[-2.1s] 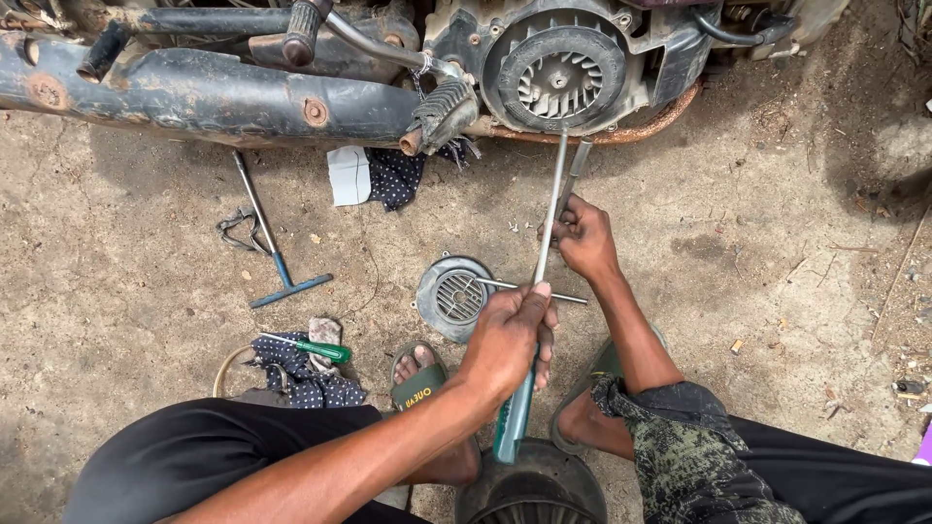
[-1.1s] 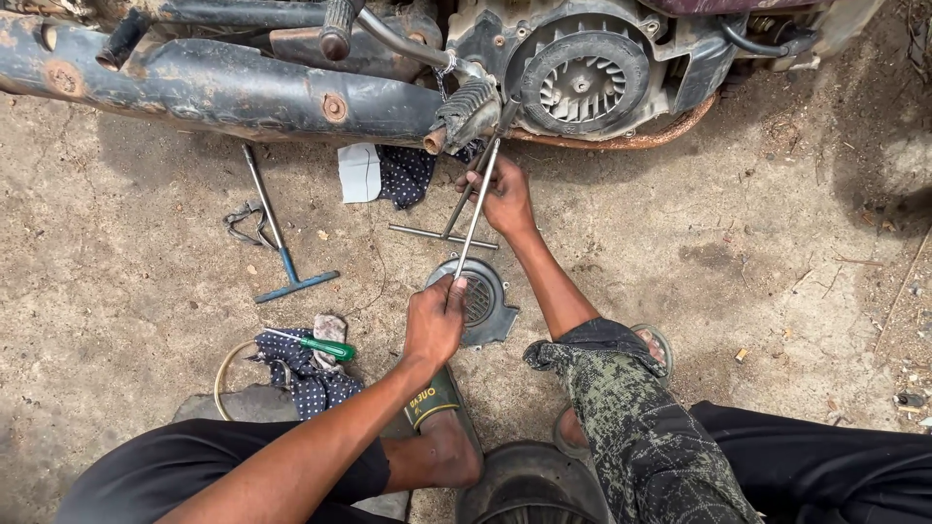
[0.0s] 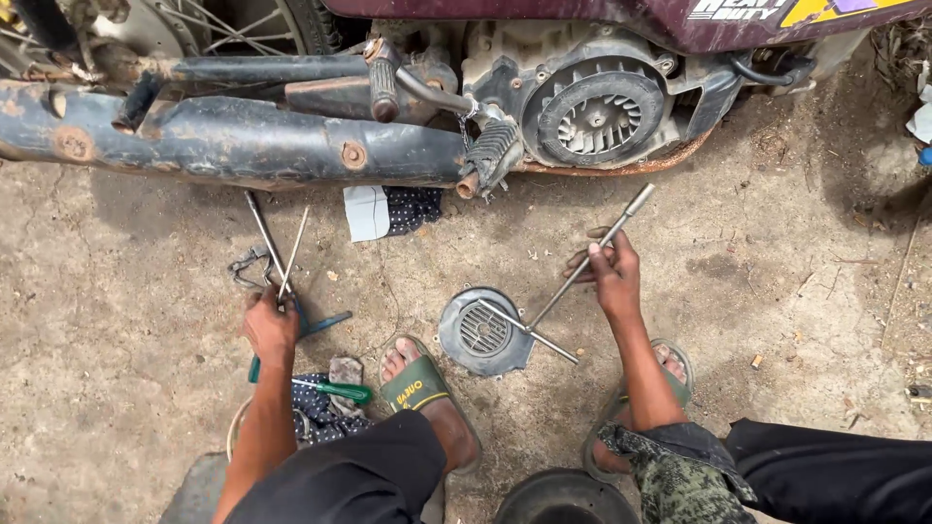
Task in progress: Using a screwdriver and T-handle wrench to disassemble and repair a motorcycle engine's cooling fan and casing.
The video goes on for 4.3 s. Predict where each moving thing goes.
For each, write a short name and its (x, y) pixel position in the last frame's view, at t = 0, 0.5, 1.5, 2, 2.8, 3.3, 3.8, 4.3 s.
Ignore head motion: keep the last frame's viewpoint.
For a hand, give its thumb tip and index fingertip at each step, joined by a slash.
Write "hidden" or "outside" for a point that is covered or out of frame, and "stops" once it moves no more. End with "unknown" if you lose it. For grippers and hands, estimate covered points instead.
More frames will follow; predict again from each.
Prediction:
long green-handled screwdriver: (280, 295) (343, 296) (443, 280) (434, 277) (410, 281) (527, 269) (621, 314) (632, 299)
silver T-handle wrench: (581, 268) (633, 262) stops
blue-handled T wrench: (277, 262) (348, 297) (482, 238) (475, 230) (485, 246) (499, 210) stops
left hand: (291, 299)/(281, 289) (351, 318)/(341, 315) (469, 280)/(456, 287) (469, 278)/(444, 280) (432, 257)/(430, 259) (525, 282)/(528, 277) (629, 228)/(626, 229) (635, 206)/(625, 213)
right hand: (595, 245)/(588, 235) (540, 270)/(540, 254) (494, 195)/(486, 193) (474, 205)/(473, 202) (486, 227)/(488, 217) (549, 275)/(538, 265) (631, 382)/(603, 333) (638, 355)/(625, 307)

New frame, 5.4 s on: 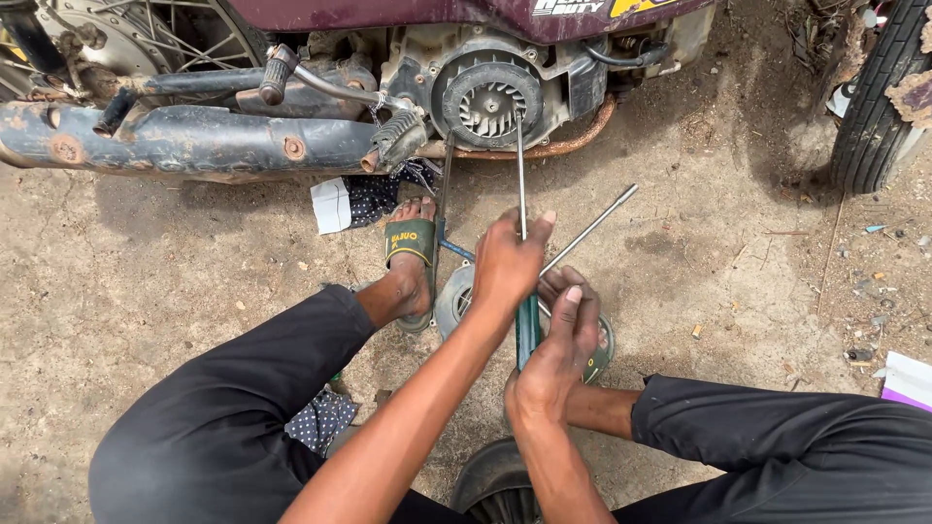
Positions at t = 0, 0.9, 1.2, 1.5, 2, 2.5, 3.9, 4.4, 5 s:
long green-handled screwdriver: (524, 247) (516, 253) (524, 247) (533, 246) (533, 246) (525, 252) (529, 250) (530, 242) (508, 259)
left hand: (547, 215)/(520, 214) (510, 264)/(537, 289) (513, 257)/(551, 285) (522, 252)/(572, 278) (538, 256)/(558, 285) (542, 284)/(551, 303) (545, 268)/(561, 290) (525, 259)/(554, 290) (507, 177)/(512, 165)
right hand: (578, 291)/(561, 271) (538, 294)/(529, 279) (533, 283)/(536, 262) (545, 274)/(566, 255) (628, 306)/(588, 284) (590, 280)/(531, 272) (592, 288)/(547, 281) (537, 293)/(549, 265) (517, 315)/(515, 288)

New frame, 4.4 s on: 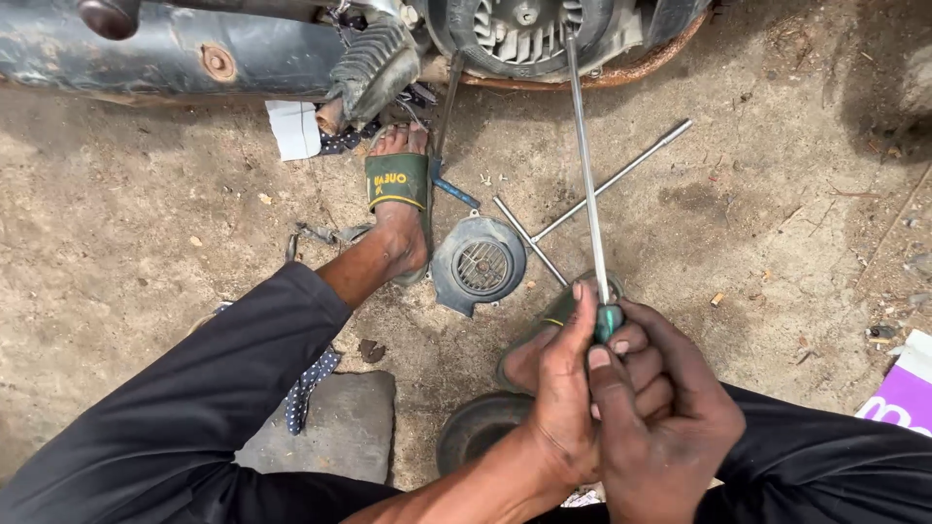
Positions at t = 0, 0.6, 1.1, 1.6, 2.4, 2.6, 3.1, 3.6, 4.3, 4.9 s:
long green-handled screwdriver: (599, 262) (560, 286) (557, 261) (559, 263) (552, 274) (541, 248) (587, 269) (571, 318) (510, 319) (523, 335)
left hand: (585, 284)/(627, 344) (575, 151)/(582, 123) (562, 107)/(567, 80) (559, 110)/(564, 82) (558, 126)/(573, 115) (584, 228)/(569, 187) (603, 259)/(613, 236) (587, 323)/(590, 330) (526, 343)/(543, 344) (546, 377)/(540, 385)
right hand: (604, 354)/(626, 306) (569, 384)/(565, 328) (568, 358)/(568, 305) (567, 354)/(571, 303) (551, 377)/(590, 302) (658, 385)/(760, 316) outside/(747, 422) (730, 435)/(672, 353) (658, 464)/(581, 331) (636, 474)/(617, 356)

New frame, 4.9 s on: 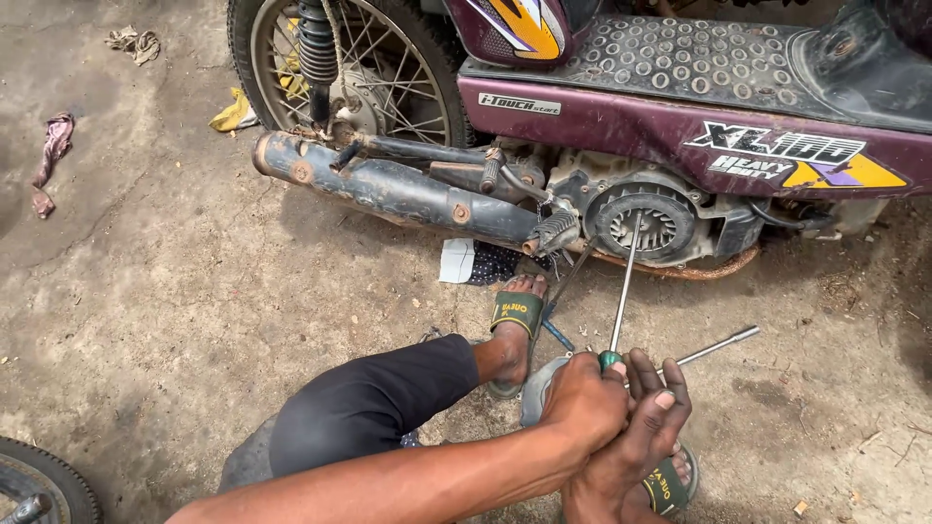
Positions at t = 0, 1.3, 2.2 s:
left hand: (622, 369)/(613, 391) (621, 342)/(605, 359) (614, 328)/(622, 359)
right hand: (672, 398)/(667, 365) (623, 360)/(584, 340) (620, 369)/(600, 352)

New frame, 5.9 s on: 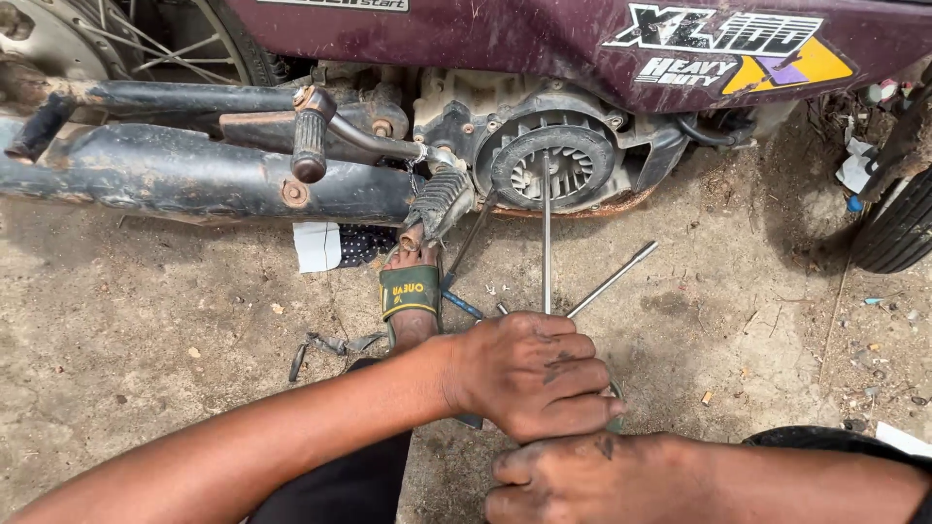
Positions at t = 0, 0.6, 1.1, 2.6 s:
long green-handled screwdriver: (548, 306) (538, 341) (541, 333) (536, 331)
left hand: (600, 397)/(601, 393) (568, 429)/(570, 412) (571, 414)/(571, 400) (535, 431)/(548, 414)

